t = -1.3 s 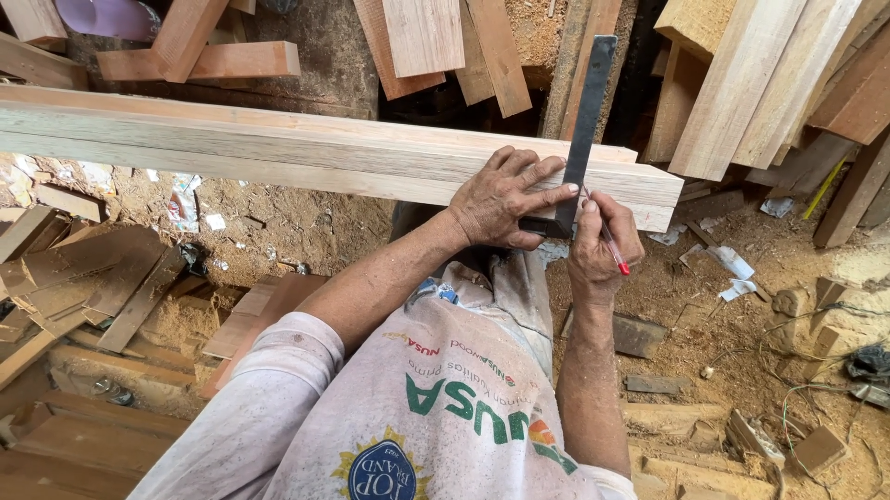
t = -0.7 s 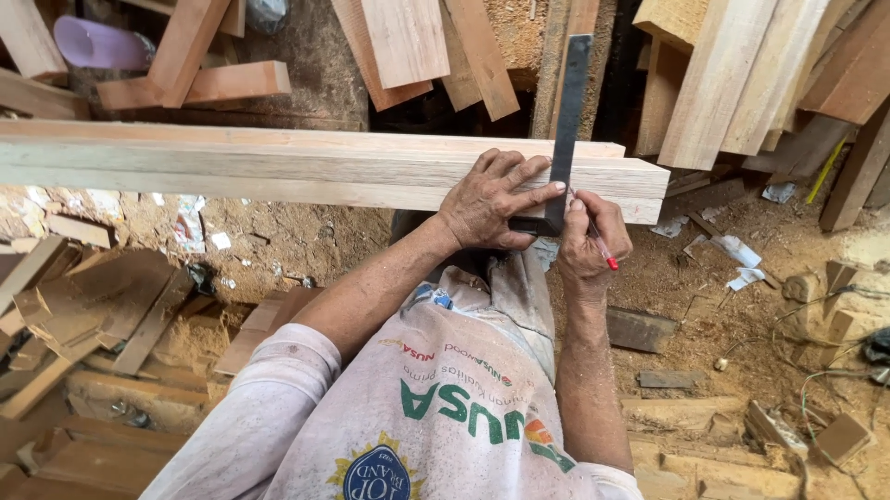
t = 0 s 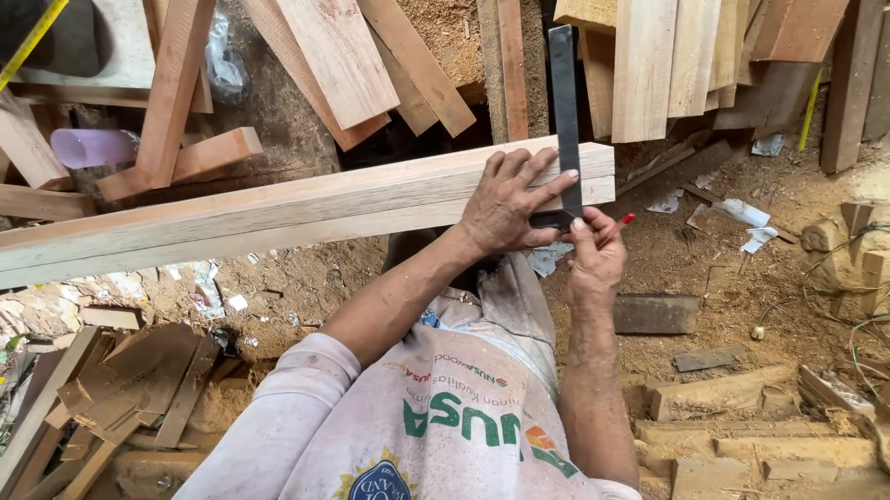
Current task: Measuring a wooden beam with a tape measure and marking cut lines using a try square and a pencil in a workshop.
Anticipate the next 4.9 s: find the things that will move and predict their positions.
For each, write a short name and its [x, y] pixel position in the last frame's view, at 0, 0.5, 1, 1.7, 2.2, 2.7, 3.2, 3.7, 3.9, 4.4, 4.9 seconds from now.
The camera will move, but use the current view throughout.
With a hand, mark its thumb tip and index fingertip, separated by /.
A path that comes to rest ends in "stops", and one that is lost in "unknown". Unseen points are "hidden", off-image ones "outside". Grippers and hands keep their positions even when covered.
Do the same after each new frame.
pen with red cap: [608, 232] [621, 230] [626, 228] [624, 225] [617, 224] [657, 231] [633, 220] [631, 221] [633, 223] [633, 204] [626, 198]
left hand: [552, 230]/[573, 175] [563, 226]/[590, 167] [558, 227]/[585, 168] stops
right hand: [579, 221]/[584, 212] [589, 216]/[595, 208] [587, 217]/[592, 208] [586, 217]/[593, 208] [587, 215]/[595, 207] [650, 200]/[628, 198] [611, 198]/[617, 191] [609, 199]/[615, 194] [609, 201]/[613, 196] [611, 181]/[616, 174] [601, 176]/[608, 168]

